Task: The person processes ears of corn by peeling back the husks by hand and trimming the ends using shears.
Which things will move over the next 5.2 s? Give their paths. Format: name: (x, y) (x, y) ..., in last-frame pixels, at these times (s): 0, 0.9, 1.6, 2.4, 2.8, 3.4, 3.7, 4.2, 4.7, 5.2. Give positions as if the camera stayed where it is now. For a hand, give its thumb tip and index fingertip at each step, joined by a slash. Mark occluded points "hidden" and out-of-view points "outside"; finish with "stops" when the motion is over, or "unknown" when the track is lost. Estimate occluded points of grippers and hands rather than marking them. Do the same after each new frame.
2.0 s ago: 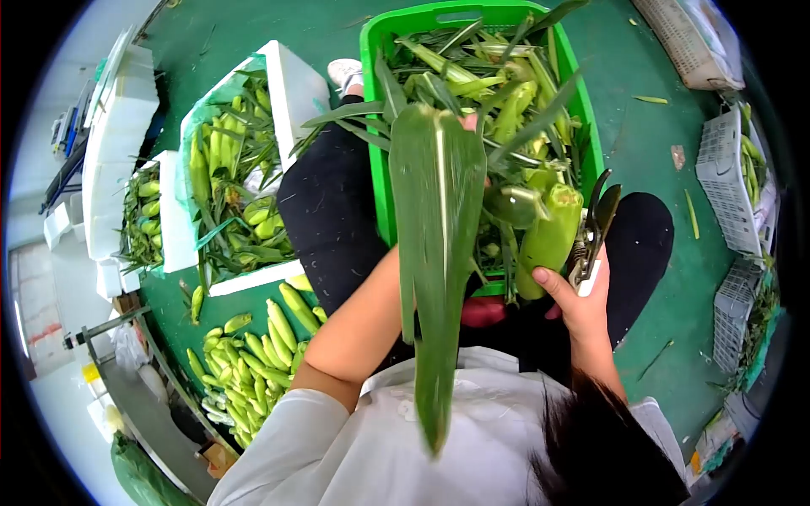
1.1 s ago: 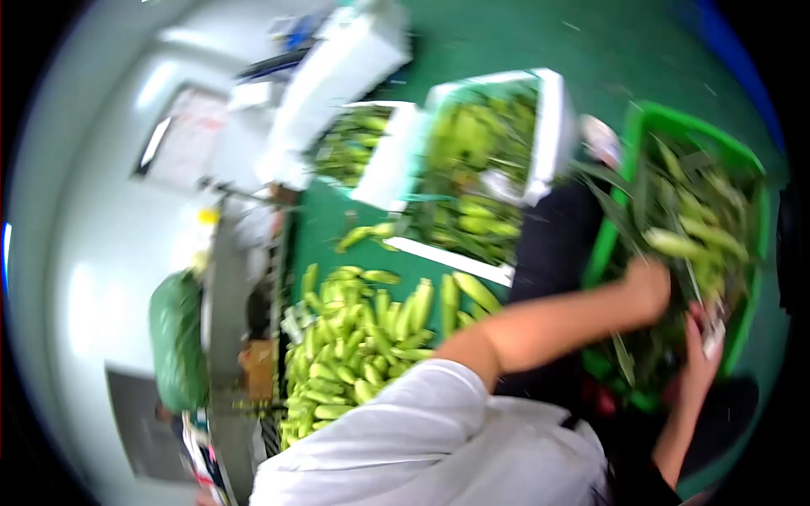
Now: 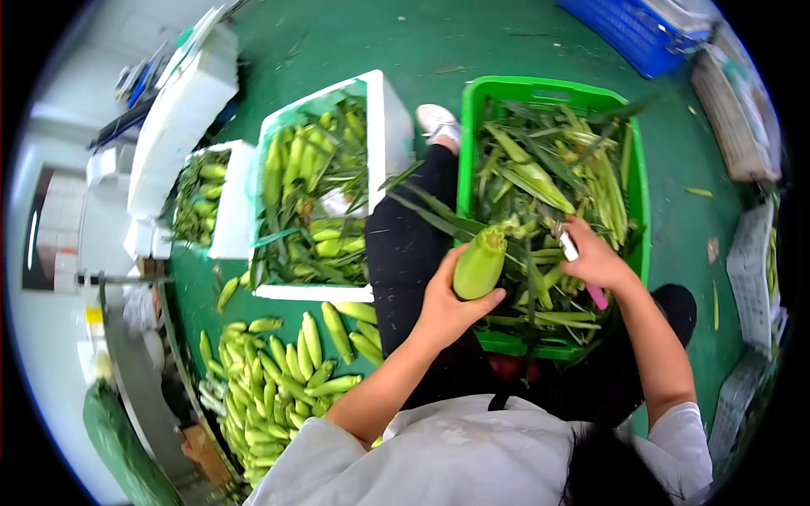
pruning shears with pink handles: (570, 249) (593, 322) (521, 301) (539, 328) (554, 286) (593, 308) (643, 335) (557, 348) (603, 319) (581, 335)
ear of corn: (480, 263) (518, 337) (251, 423) hidden hidden hidden hidden hidden hidden hidden
ear of corn: hidden hidden hidden (323, 168) (481, 251) (523, 269) (536, 274) (511, 270) (477, 272) (510, 309)
left hand: (502, 293)/(483, 255) (513, 367)/(518, 320) (260, 421)/(254, 425) (336, 213)/(313, 193) (425, 298)/(438, 251) (502, 309)/(498, 280) (496, 292)/(512, 246) (506, 268)/(516, 249) (479, 273)/(487, 260) (515, 320)/(513, 308)
right hand: (563, 267)/(562, 240) (544, 352)/(545, 315) (520, 301)/(507, 301) (515, 363)/(517, 313) (534, 310)/(545, 254) (580, 314)/(574, 331) (613, 352)/(631, 326) (545, 353)/(571, 321) (590, 342)/(615, 295) (563, 369)/(576, 302)

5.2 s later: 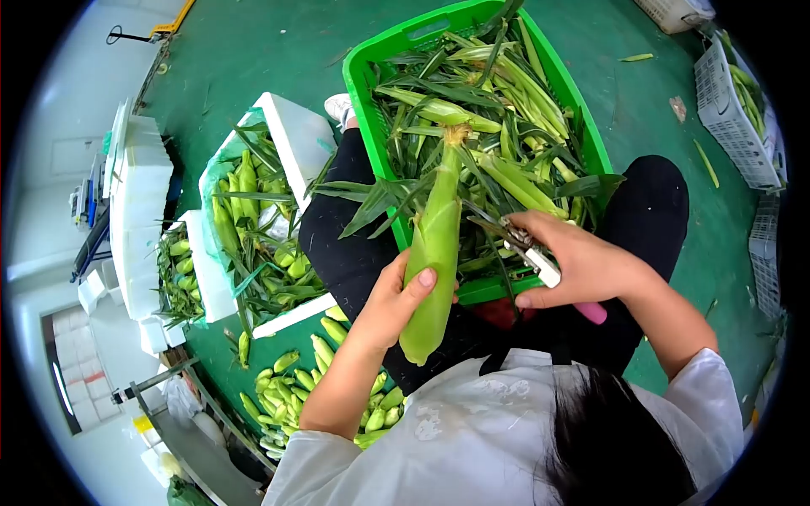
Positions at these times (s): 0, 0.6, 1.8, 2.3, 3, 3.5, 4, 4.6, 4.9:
pruning shears with pink handles: (532, 256) (555, 266) (558, 271) (413, 320) (480, 201) (597, 255) (521, 245) (618, 302) (628, 271)
ear of corn: (433, 259) (443, 290) (471, 289) (359, 335) (447, 301) (456, 270) (449, 282) (466, 289) (481, 255)
left hand: (433, 271)/(445, 256) (446, 318)/(453, 262) (487, 322)/(502, 265) (391, 378)/(392, 327) (461, 343)/(466, 288) (477, 326)/(515, 262) (490, 317)/(440, 239) (395, 225)/(453, 234) (444, 236)/(451, 218)
right hand: (521, 303)/(511, 221) (546, 313)/(535, 287) (506, 315)/(501, 275) (387, 371)/(380, 342) (450, 247)/(451, 218) (515, 271)/(527, 224) (475, 267)/(476, 229) (589, 325)/(591, 289) (607, 284)/(604, 251)

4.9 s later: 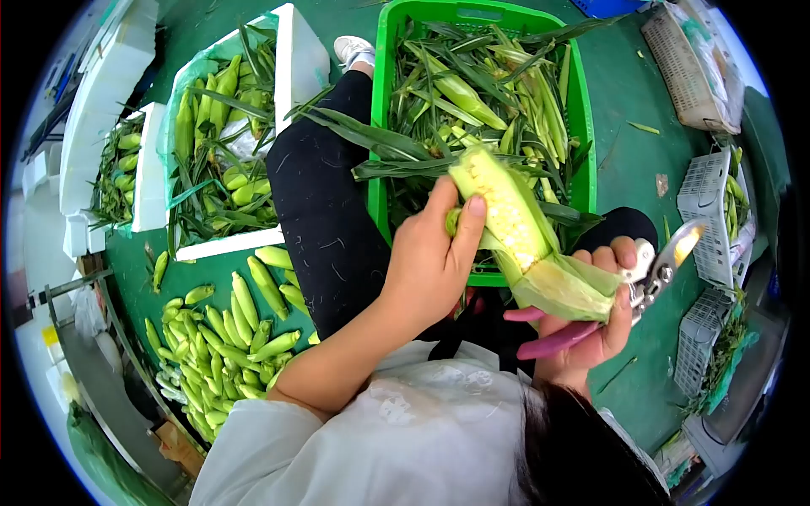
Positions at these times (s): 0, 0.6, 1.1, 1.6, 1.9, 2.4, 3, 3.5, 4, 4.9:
pruning shears with pink handles: (643, 285) (651, 225) (657, 294) (649, 281) (654, 243) (561, 178) (667, 224) (708, 256) (517, 193) (706, 236)
ear of corn: (509, 228) (536, 230) (577, 250) (557, 253) (498, 212) (452, 220) (414, 231) (380, 254) (408, 253) (429, 195)
left hand: (476, 196)/(474, 183) (479, 190)/(503, 195) (471, 200)/(496, 219) (450, 201)/(527, 191) (550, 227)/(532, 188) (515, 246)/(493, 174) (456, 232)/(465, 151) (416, 304)/(407, 174) (461, 275)/(483, 168) (316, 124)/(375, 126)
right hand: (626, 290)/(622, 262) (656, 240)/(645, 222) (696, 250)/(693, 241) (679, 242)/(679, 240) (646, 262)/(633, 235) (537, 195)/(540, 152) (656, 226)/(652, 210) (696, 263)/(694, 242) (503, 228)/(510, 158) (698, 245)/(699, 220)

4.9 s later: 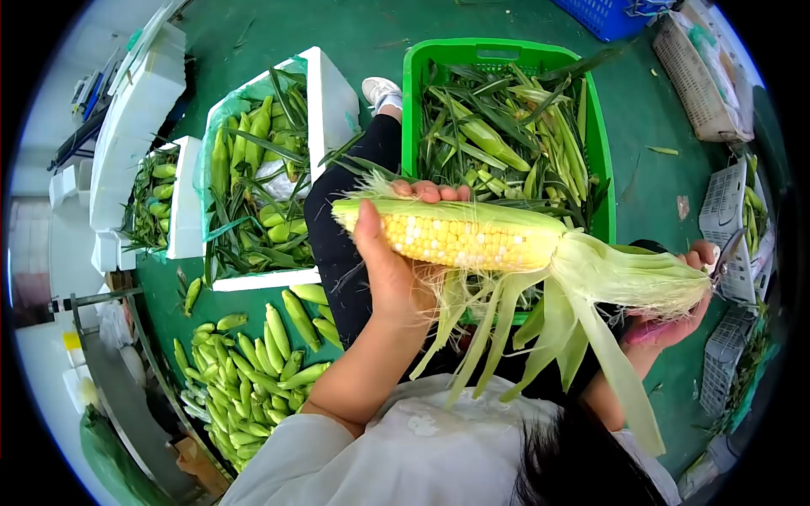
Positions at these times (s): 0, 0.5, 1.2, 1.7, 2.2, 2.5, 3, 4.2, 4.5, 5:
pruning shears with pink handles: (713, 272) (603, 236) (742, 231) (529, 301) (540, 256) (566, 251) (577, 261) (565, 280) (557, 335) (541, 349)
ear of corn: (458, 237) (475, 211) (763, 201) (763, 201) (763, 201) (763, 201) (763, 201) hidden hidden hidden
ear of corn: hidden hidden hidden (287, 115) (400, 154) (476, 197) (474, 220) (476, 272) (479, 268) (480, 317)
left hand: (355, 196)/(407, 196) (439, 141)/(484, 160) (248, 198)/(250, 188) (297, 121)/(292, 139) (369, 205)/(334, 147) (433, 237)/(421, 184) (435, 248)/(454, 194) (468, 313)/(475, 264) (475, 296)/(479, 233) (448, 323)/(490, 273)
right hand: (704, 282)/(707, 256) (596, 243)/(569, 233) (745, 229)/(725, 211) (528, 332)/(508, 310) (513, 289)/(526, 230) (542, 279)/(573, 216) (569, 276)/(569, 263) (551, 320)/(549, 291) (540, 386)/(534, 319) (524, 371)/(529, 308)

